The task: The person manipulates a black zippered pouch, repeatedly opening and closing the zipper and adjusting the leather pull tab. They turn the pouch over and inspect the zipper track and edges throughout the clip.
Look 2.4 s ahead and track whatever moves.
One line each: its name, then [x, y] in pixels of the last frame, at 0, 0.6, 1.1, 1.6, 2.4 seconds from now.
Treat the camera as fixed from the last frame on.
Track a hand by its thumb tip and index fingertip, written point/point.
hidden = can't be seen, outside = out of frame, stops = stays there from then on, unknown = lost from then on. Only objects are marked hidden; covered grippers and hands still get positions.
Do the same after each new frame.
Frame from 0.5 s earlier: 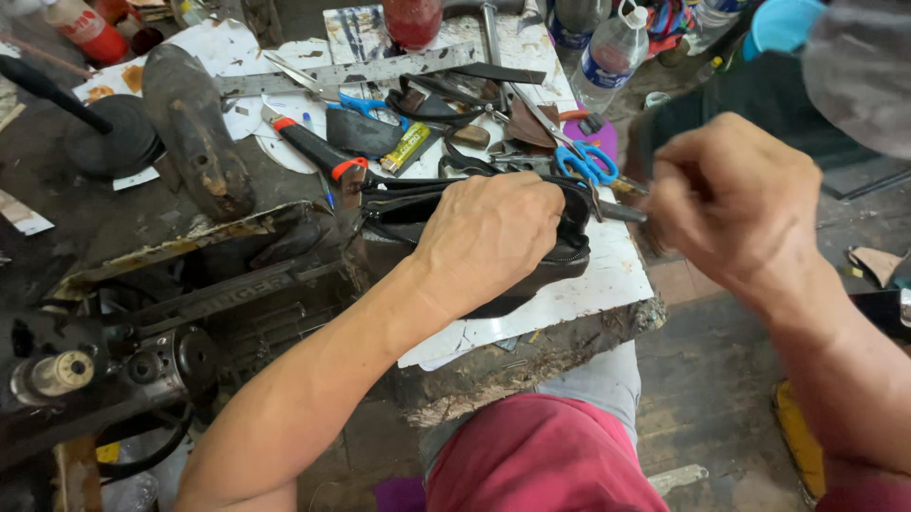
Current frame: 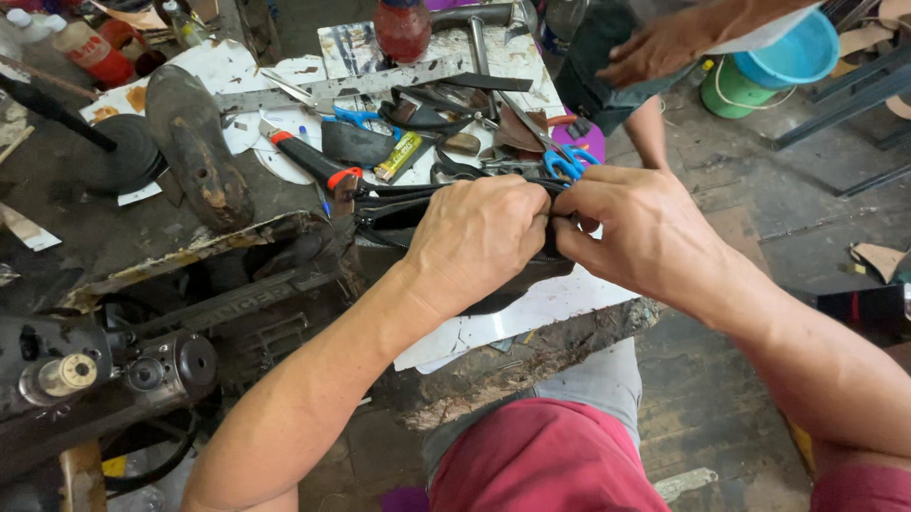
left hand: [540, 216]/[520, 224] [548, 204]/[525, 222] [536, 215]/[528, 220] [534, 209]/[520, 216] [516, 261]/[517, 231]
right hand: [566, 223]/[560, 218] [560, 219]/[566, 214] [725, 123]/[711, 137] [567, 216]/[562, 215] [598, 37]/[655, 66]

